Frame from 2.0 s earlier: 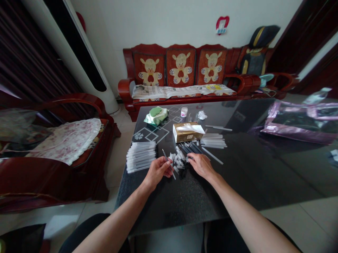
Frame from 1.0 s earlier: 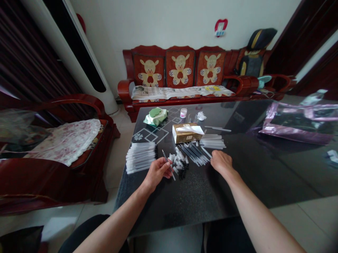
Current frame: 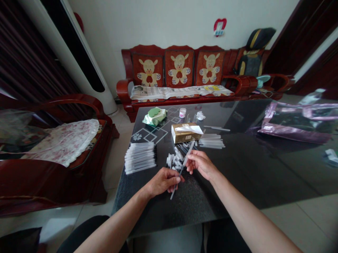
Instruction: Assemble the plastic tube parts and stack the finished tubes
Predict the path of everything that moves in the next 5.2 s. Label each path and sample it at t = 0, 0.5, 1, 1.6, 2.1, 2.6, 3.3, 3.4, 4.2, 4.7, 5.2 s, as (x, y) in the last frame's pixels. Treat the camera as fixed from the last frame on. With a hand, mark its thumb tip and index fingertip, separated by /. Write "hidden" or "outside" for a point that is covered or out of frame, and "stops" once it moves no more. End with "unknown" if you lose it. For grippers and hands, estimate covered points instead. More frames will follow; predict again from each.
translucent plastic tube: (187, 155) (183, 160) (175, 165) (171, 166) (164, 159) (164, 161) stops
small plastic end plug: hidden hidden hidden (186, 162) (185, 160) (177, 167) (175, 167) (176, 167) (176, 167) hidden hidden
left hand: (182, 179)/(184, 183) (181, 174)/(181, 179) (176, 168)/(180, 172) (170, 162)/(173, 162) (170, 162)/(171, 161) (170, 162)/(170, 163) (171, 163)/(171, 165) stops
right hand: (188, 156)/(188, 159) (183, 162)/(183, 165) (184, 160)/(184, 164) (187, 163)/(189, 166) (186, 160)/(188, 161) (177, 167)/(178, 169) (176, 166)/(177, 168) (176, 165)/(177, 168) (176, 165)/(177, 168) (177, 164)/(177, 167) (176, 165)/(176, 170)

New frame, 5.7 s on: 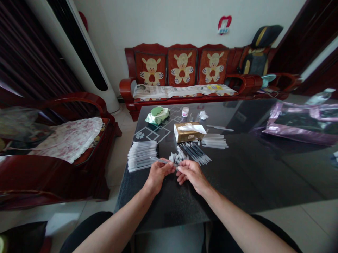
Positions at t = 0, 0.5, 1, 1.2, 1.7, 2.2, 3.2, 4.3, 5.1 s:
translucent plastic tube: (165, 162) (165, 162) (165, 161) (165, 161) (166, 161) (166, 161) (183, 151) (172, 157) (171, 158)
small translucent cap: hidden hidden hidden hidden hidden hidden (173, 156) (159, 151) (161, 153)
left hand: (173, 163)/(173, 164) (173, 162)/(172, 164) (173, 163)/(173, 164) (174, 163)/(173, 165) (173, 163)/(173, 164) (175, 163)/(174, 167) (172, 169)/(178, 158) (159, 151)/(159, 150) (160, 152)/(161, 151)
right hand: (178, 166)/(178, 168) (179, 165)/(178, 168) (178, 165)/(178, 169) (180, 162)/(178, 170) (179, 163)/(178, 170) (179, 161)/(177, 171) (190, 155)/(188, 160) (186, 162)/(184, 166) (182, 165)/(181, 169)

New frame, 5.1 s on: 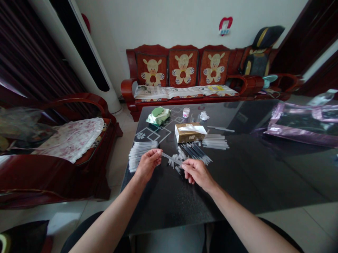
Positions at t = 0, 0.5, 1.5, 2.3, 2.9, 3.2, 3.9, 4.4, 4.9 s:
translucent plastic tube: (172, 159) (172, 161) (174, 163) (163, 156) (144, 148) (145, 148) hidden hidden hidden
small translucent cap: (162, 154) (166, 158) (168, 158) hidden hidden hidden hidden hidden hidden
left hand: (161, 152)/(162, 152) (167, 155)/(168, 157) (168, 156)/(171, 157) (155, 156)/(158, 154) (138, 150)/(140, 149) (141, 149)/(142, 148) (174, 171)/(179, 170) stops
right hand: (183, 165)/(182, 169) (178, 168)/(180, 172) (181, 166)/(181, 174) (189, 158)/(182, 166) (196, 154)/(191, 161) (215, 147)/(213, 150) (213, 160)/(212, 161) (212, 159)/(212, 160) (214, 160)/(213, 161)

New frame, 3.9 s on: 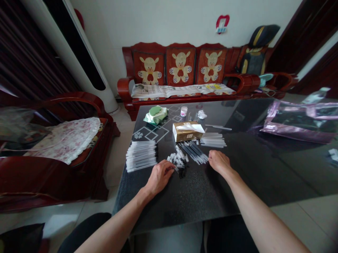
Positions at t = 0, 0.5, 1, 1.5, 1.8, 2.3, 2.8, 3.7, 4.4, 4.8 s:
thin pen refill: hidden hidden hidden hidden (196, 157) (171, 165) (168, 163) stops
left hand: (172, 171)/(177, 169) (171, 170)/(176, 169) (171, 170)/(176, 170) (172, 171)/(176, 170) (173, 167)/(175, 166) (170, 160)/(171, 165) (167, 158)/(168, 163) stops
right hand: (210, 158)/(210, 159) (210, 157)/(210, 159) (212, 159)/(211, 160) (213, 161)/(212, 161) (204, 163)/(204, 164) (190, 169)/(189, 171) (189, 167)/(188, 166) (190, 161)/(188, 157) (198, 152)/(197, 148) (212, 151)/(212, 146)

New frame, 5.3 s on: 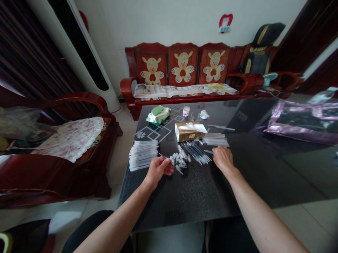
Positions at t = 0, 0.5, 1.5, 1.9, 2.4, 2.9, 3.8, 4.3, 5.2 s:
thin pen refill: (171, 163) (182, 187) (176, 187) (182, 176) (187, 170) hidden hidden hidden hidden
translucent plastic tube: (212, 153) (194, 152) (188, 158) (193, 156) (192, 158) (182, 174) (166, 162) (164, 161) (163, 161)
small plastic end plug: hidden hidden hidden hidden hidden hidden hidden (192, 163) (185, 161)
left hand: (171, 159)/(171, 164) (184, 171)/(186, 179) (184, 169)/(184, 180) (183, 174)/(189, 167) (187, 183)/(188, 161) (185, 172)/(185, 168) (174, 164)/(174, 162) (172, 161)/(172, 160) (171, 161)/(171, 159)
right hand: (217, 153)/(214, 155) (196, 149)/(196, 151) (188, 155)/(190, 157) (196, 152)/(195, 153) (194, 153)/(193, 155) (182, 165)/(183, 168) (193, 157)/(192, 158) (193, 162)/(194, 164) (186, 162)/(186, 162)

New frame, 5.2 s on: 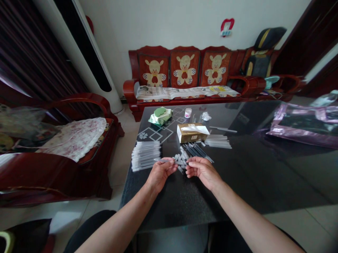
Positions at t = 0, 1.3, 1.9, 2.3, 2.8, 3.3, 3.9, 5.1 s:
right hand: (189, 163)/(188, 163) (184, 161)/(185, 167) (184, 164)/(184, 168) (183, 165)/(184, 165) (185, 161)/(184, 170) (184, 163)/(184, 169) (184, 162)/(183, 170) (186, 161)/(184, 166)

